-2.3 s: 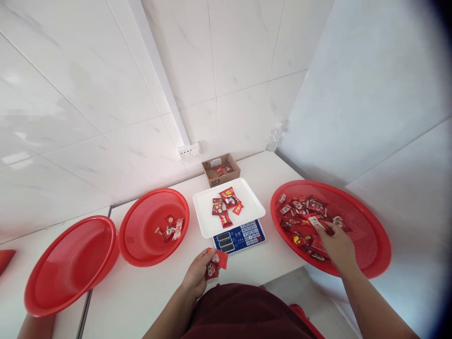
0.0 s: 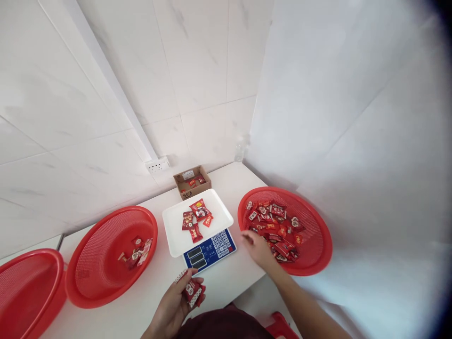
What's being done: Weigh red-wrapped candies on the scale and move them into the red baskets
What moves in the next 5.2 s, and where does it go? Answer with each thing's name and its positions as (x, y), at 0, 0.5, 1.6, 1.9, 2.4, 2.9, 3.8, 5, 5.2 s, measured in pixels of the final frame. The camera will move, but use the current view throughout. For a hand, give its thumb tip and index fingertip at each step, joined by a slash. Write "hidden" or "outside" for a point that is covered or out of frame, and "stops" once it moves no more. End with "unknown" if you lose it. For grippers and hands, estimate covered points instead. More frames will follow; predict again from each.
bright red candy packet: (200, 298) (196, 281) (196, 286) (196, 287) (196, 287) (193, 289) (193, 293) (192, 270) (194, 273)
dark red candy packet with checkered edges: (191, 289) (188, 274) (188, 279) (188, 280) (188, 281) (187, 281) (185, 286) (202, 278) (204, 279)
left hand: (193, 271)/(195, 271) (191, 258)/(193, 259) (191, 264)/(193, 264) (191, 263)/(193, 263) (190, 266)/(192, 265) (189, 264)/(191, 266) (183, 265)/(192, 269) (197, 277)/(193, 249) (201, 277)/(199, 251)
right hand: (241, 238)/(237, 235) (271, 234)/(263, 226) (268, 230)/(263, 229) (277, 226)/(273, 228) (289, 239)/(284, 235) (281, 231)/(281, 235) (218, 252)/(217, 255) (199, 285)/(198, 279) (201, 284)/(199, 281)

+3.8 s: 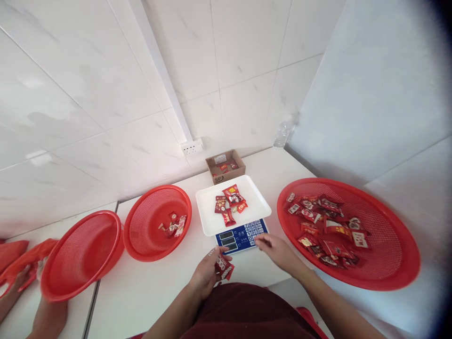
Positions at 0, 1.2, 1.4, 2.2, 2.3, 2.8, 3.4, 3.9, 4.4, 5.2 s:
bright red candy packet: (229, 272) (228, 252) (231, 255) (232, 255) (232, 256) (239, 263) (238, 262) (238, 265) (237, 270) (234, 271)
dark red candy packet with checkered edges: (221, 265) (239, 262) (241, 263) (253, 252) (255, 251) (253, 260) (255, 257) (256, 257) (255, 260) (253, 264)
left hand: (219, 246)/(227, 250) (236, 260)/(228, 232) (239, 261)/(235, 235) (234, 257)/(229, 250) (233, 254)/(229, 251) (241, 257)/(236, 261) (239, 254)/(236, 262) (239, 254)/(239, 269) (242, 258)/(236, 260) (244, 271)/(239, 268)
right hand: (256, 240)/(253, 242) (237, 268)/(234, 261) (239, 267)/(236, 263) (247, 255)/(247, 250) (249, 257)/(251, 252) (238, 262)/(244, 266) (240, 257)/(246, 263) (242, 252)/(250, 262) (239, 257)/(249, 268) (239, 263)/(249, 272)

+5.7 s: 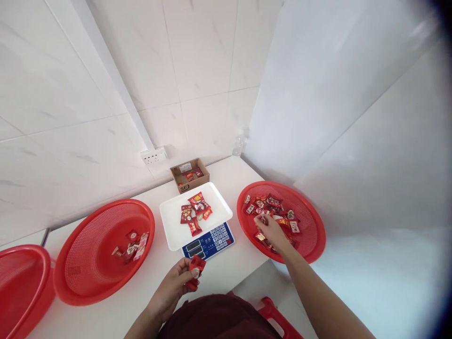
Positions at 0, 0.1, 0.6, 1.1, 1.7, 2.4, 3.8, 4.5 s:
bright red candy packet: (196, 271) (195, 272) (189, 268) (193, 259) (192, 262) (188, 274) (195, 276) (199, 274)
small red candy with white lettering: hidden hidden hidden hidden hidden (252, 237) (213, 263) (216, 260)
left hand: (199, 270)/(195, 270) (199, 270)/(195, 271) (193, 265)/(188, 270) (197, 258)/(192, 263) (196, 260)/(190, 264) (193, 272)/(193, 268) (203, 268)/(198, 273) (199, 266)/(196, 278)
right hand: (254, 220)/(254, 222) (259, 221)/(260, 220) (250, 208)/(253, 198) unknown

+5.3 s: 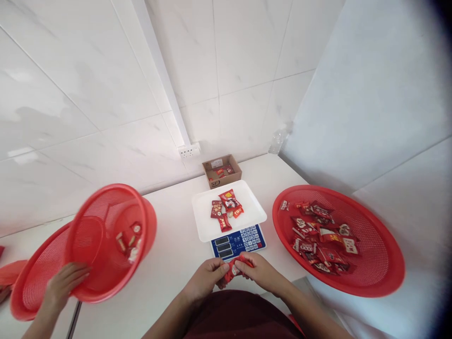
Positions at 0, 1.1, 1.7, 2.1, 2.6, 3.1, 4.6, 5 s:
red plastic basket: (41, 275) (41, 275) (118, 276) (138, 261) (153, 239) stops
dark red patterned candy packet: (217, 209) (217, 209) (217, 209) (217, 209) (217, 207) (200, 205) (166, 239) (166, 239)
bright red candy packet: (231, 270) (231, 270) (236, 263) (233, 264) (237, 254) (270, 232) (253, 226) (258, 229)
small red candy with white lettering: (246, 261) (247, 263) (252, 257) (250, 256) (253, 251) (290, 238) (268, 227) (274, 233)
left hand: (230, 263)/(226, 275) (230, 263)/(226, 276) (184, 243)/(176, 231) (181, 250)/(181, 232) (218, 214)/(215, 206) (201, 212)/(201, 202) (209, 217)/(215, 207) (226, 203)/(235, 199)
right hand: (234, 261)/(239, 270) (234, 262)/(238, 272) (239, 256)/(244, 267) (237, 256)/(242, 266) (242, 247)/(245, 257) (276, 231)/(277, 241) (257, 222)/(258, 230) (263, 228)/(263, 236)

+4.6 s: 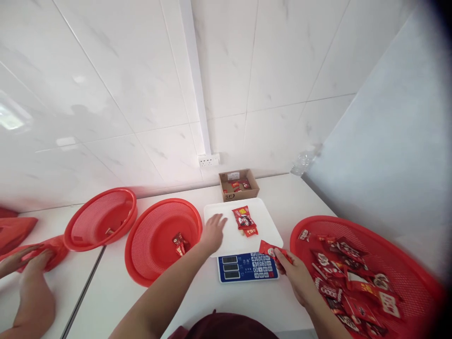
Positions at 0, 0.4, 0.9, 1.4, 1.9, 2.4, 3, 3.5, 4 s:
large red candy packet with yellow logo: (243, 218) (245, 219) (190, 223) (185, 234) stops
small orange-red candy: (251, 232) (251, 232) (251, 232) (251, 232) (245, 225) (222, 234) (192, 245) stops
tiny beige candy: (241, 233) (241, 233) (241, 233) (241, 232) hidden hidden (159, 228) stops
bright red candy packet: (268, 250) (274, 256) (263, 253) (266, 258) (274, 264) (257, 256) (229, 263) (227, 268) (230, 269)
small red candy with white lettering: (286, 256) (293, 265) (282, 259) (286, 265) (293, 274) (275, 261) (253, 233) (246, 207) (246, 207)
left hand: (220, 230)/(228, 220) (240, 219)/(250, 216) (193, 226)/(187, 220) (241, 236)/(244, 227) (244, 229)/(245, 226) (199, 232)/(199, 227) (230, 261)/(225, 259) (227, 267)/(223, 262) (230, 268)/(226, 263)
right hand: (274, 248)/(273, 256) (280, 255)/(278, 264) (270, 252)/(269, 262) (273, 257)/(274, 269) (280, 264)/(278, 271) (266, 256)/(264, 265) (256, 236)/(260, 223) (351, 272)/(373, 271) (340, 256)/(347, 248)

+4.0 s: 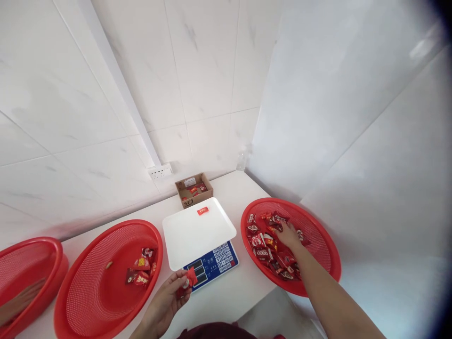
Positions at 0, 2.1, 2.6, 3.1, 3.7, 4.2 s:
bright red candy packet: (189, 278) (195, 282) (197, 287) (189, 275) (184, 287) (187, 288)
dark red candy packet with white label: hidden hidden (282, 227) (194, 287) (177, 296) (181, 294)
dark red candy packet with white print: hidden hidden hidden (211, 300) (193, 225) (184, 229)
red candy packet with white edges: hidden hidden hidden (201, 322) (188, 228) (182, 241)
left hand: (189, 276)/(186, 273) (194, 280)/(190, 278) (195, 282)/(193, 272) (192, 272)/(199, 273) (176, 278)/(182, 279) (180, 279)/(187, 279)
right hand: (275, 229)/(279, 221) (277, 243)/(277, 241) (281, 228)/(281, 228) (198, 284)/(192, 279) (210, 211)/(209, 213) (211, 218)/(213, 215)

